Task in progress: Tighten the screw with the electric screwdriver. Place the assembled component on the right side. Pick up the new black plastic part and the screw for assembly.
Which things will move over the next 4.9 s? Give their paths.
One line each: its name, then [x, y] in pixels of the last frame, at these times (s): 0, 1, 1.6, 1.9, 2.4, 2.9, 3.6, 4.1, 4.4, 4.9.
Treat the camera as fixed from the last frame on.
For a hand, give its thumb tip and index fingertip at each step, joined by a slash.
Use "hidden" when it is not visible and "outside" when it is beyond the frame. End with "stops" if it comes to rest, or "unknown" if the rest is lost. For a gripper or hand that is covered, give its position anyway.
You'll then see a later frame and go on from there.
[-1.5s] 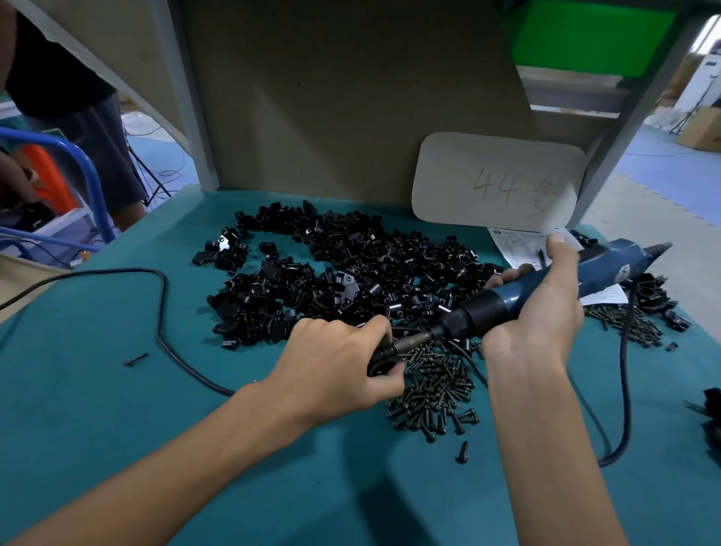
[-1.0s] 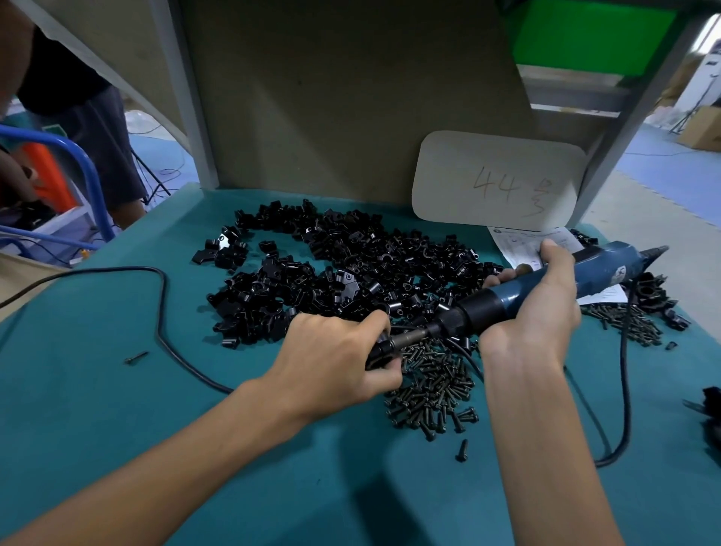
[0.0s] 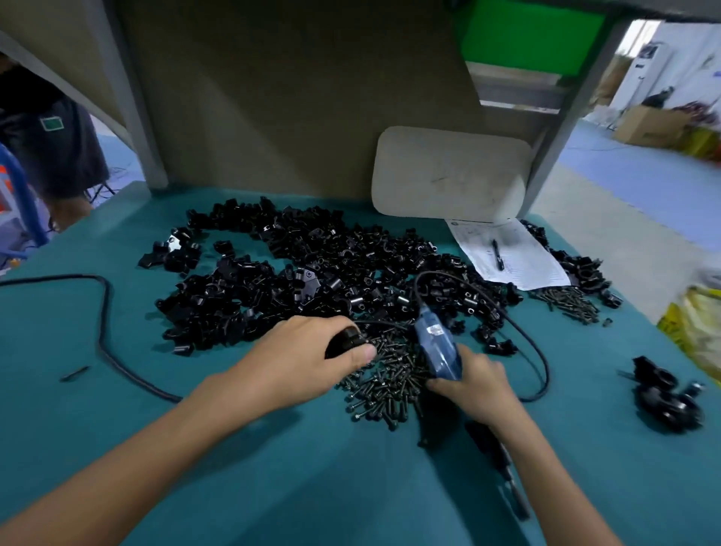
blue electric screwdriver: [457, 383] [470, 392] stops
black assembled clamp: [345, 341] [706, 462] hidden hidden hidden hidden hidden hidden hidden hidden
black clamp body: hidden hidden hidden hidden [301, 282] [314, 308] [327, 305] [321, 309] [326, 305] [331, 303]
small black clamp piece: hidden hidden hidden [479, 304] [401, 321] [344, 307] [358, 301] [357, 295] [356, 292] [358, 288]
left hand: [376, 344]/[352, 349] [298, 309]/[270, 287] [268, 322]/[254, 300] [268, 304]/[255, 301] [303, 296]/[306, 270] [324, 279]/[322, 294] [344, 297]/[347, 287] [356, 311]/[358, 286] [356, 310]/[353, 275] [359, 310]/[368, 269]
right hand: [427, 382]/[451, 355] [672, 468]/[720, 462] [457, 327]/[452, 308] [488, 311]/[477, 300] [411, 327]/[398, 307] [360, 311]/[347, 297] [372, 306]/[365, 287] [365, 316]/[361, 281] [367, 308]/[359, 276] [372, 311]/[360, 271]

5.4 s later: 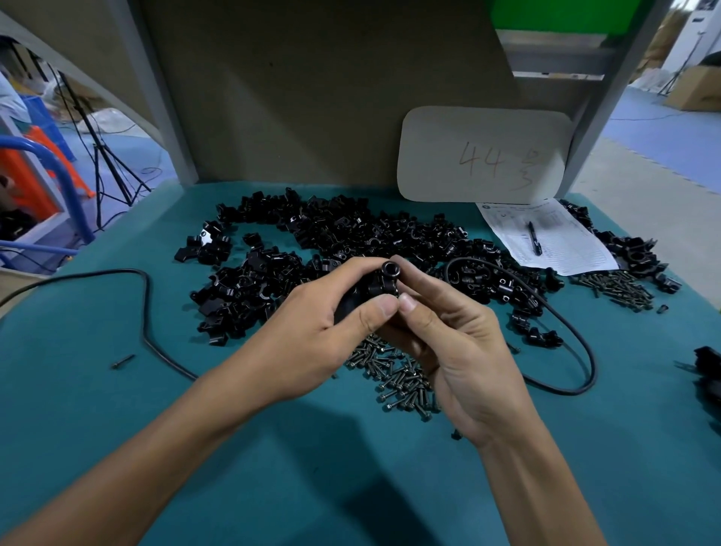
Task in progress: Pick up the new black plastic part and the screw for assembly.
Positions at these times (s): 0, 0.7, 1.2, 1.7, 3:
blue electric screwdriver: [503, 381] [503, 381] [503, 381] hidden [488, 366]
black clamp body: [359, 293] [359, 298] [351, 293] [353, 300] [347, 306]
small black clamp piece: [388, 277] [384, 280] [372, 285] [374, 288] [370, 292]
dark metal screw: hidden hidden hidden [398, 293] [379, 303]
left hand: [392, 299]/[403, 266] [388, 302]/[393, 277] [372, 297]/[370, 270] [374, 305]/[379, 276] [371, 313]/[378, 279]
right hand: [404, 303]/[392, 262] [403, 305]/[390, 262] [376, 390]/[385, 387] [417, 296]/[401, 288] [458, 362]/[487, 333]

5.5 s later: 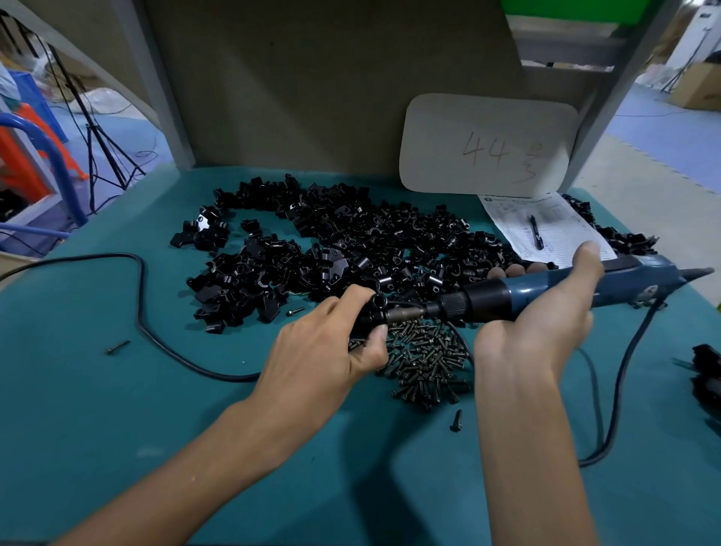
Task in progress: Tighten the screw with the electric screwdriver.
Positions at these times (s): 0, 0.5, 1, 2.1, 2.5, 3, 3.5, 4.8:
blue electric screwdriver: hidden hidden [580, 269] [511, 351] [511, 351] [511, 351] [511, 351] [520, 367]
black clamp body: [366, 319] [367, 331] [354, 357] [347, 338] [347, 343] [351, 350] [357, 348] [359, 348]
dark metal screw: hidden hidden hidden [440, 358] [398, 329] [395, 331] [389, 339] hidden
left hand: [387, 330]/[378, 319] [390, 337]/[369, 335] [388, 376]/[373, 372] [379, 343]/[370, 345] [382, 350]/[395, 315] [389, 355]/[402, 333] [392, 355]/[395, 313] [389, 349]/[374, 340]

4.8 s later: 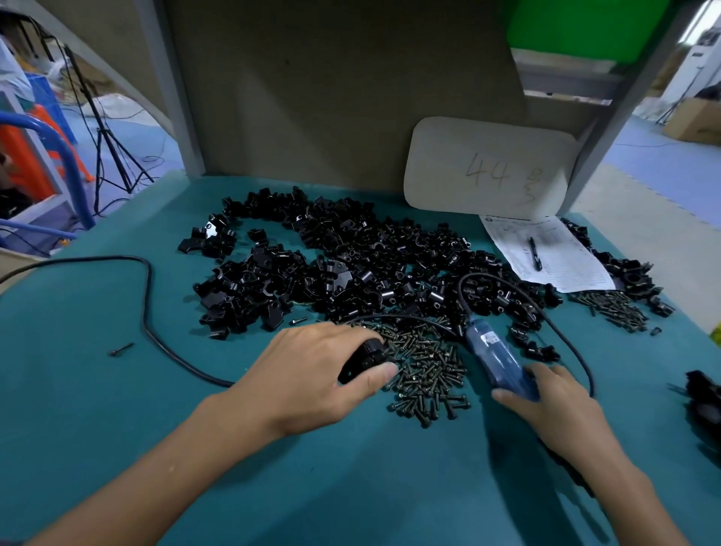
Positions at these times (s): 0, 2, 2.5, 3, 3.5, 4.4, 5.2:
blue electric screwdriver: [518, 386] hidden hidden [525, 302] [520, 306] [514, 341] [492, 394]
black clamp body: [365, 359] [387, 377] [381, 380] [380, 383] [376, 383] [364, 374] [678, 440]
left hand: [395, 361]/[378, 352] [416, 382]/[380, 369] [402, 382]/[371, 376] [398, 387]/[374, 376] [394, 386]/[372, 381] [404, 399]/[372, 393] [452, 321]/[457, 293]

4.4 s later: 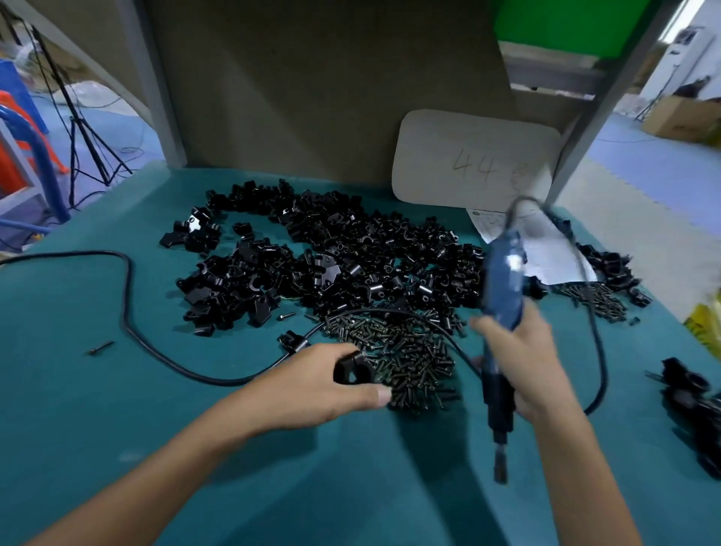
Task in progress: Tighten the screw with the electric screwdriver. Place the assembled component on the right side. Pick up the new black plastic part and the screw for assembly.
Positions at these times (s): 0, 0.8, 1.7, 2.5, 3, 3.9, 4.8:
blue electric screwdriver: [501, 332] [480, 385] stops
black clamp body: [354, 368] [656, 424] hidden hidden hidden hidden hidden
black clamp body: hidden hidden [264, 299] [280, 306] [317, 295] [366, 340] [369, 297]
small black clamp piece: hidden hidden hidden [537, 317] [450, 367] [411, 337] [390, 293]
left hand: [394, 392]/[362, 387] [440, 314]/[446, 285] [280, 307]/[267, 297] [268, 284]/[292, 289] [331, 301]/[358, 293] [372, 337]/[391, 328] [364, 279]/[391, 282]
right hand: [469, 318]/[486, 307] [631, 419]/[668, 402] [496, 331]/[498, 320] [559, 312]/[542, 310] [458, 369]/[447, 352] [420, 340]/[408, 315] [397, 306]/[389, 288]

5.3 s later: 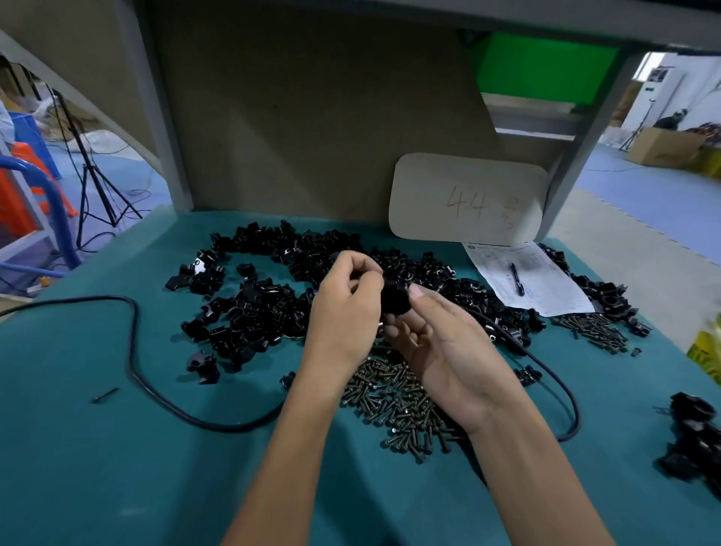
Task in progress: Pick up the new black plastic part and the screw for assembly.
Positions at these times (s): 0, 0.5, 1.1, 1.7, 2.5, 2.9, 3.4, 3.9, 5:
black clamp body: [381, 299] [412, 271] [365, 286] [360, 292] [328, 297] [326, 311] [344, 313] [351, 322] [342, 340]
small black clamp piece: [399, 298] [446, 259] [413, 270] [409, 278] [362, 282] [362, 293] [379, 295] [392, 304] [374, 323]
dark metal screw: hidden hidden hidden hidden hidden [398, 368] [420, 306] [404, 315] [387, 333]
left hand: [377, 274]/[388, 280] [457, 280]/[441, 264] [408, 304]/[433, 243] [411, 309]/[430, 257] [365, 304]/[370, 267] [365, 318]/[374, 282] [381, 322]/[390, 285] [396, 326]/[412, 282] [374, 346]/[382, 313]
right hand: [404, 289]/[388, 289] [460, 275]/[435, 265] [426, 282]/[398, 264] [419, 291]/[383, 278] [359, 398]/[365, 391] [397, 369]/[405, 373] [429, 315]/[427, 301] [410, 326]/[409, 311] [385, 367]/[381, 342]

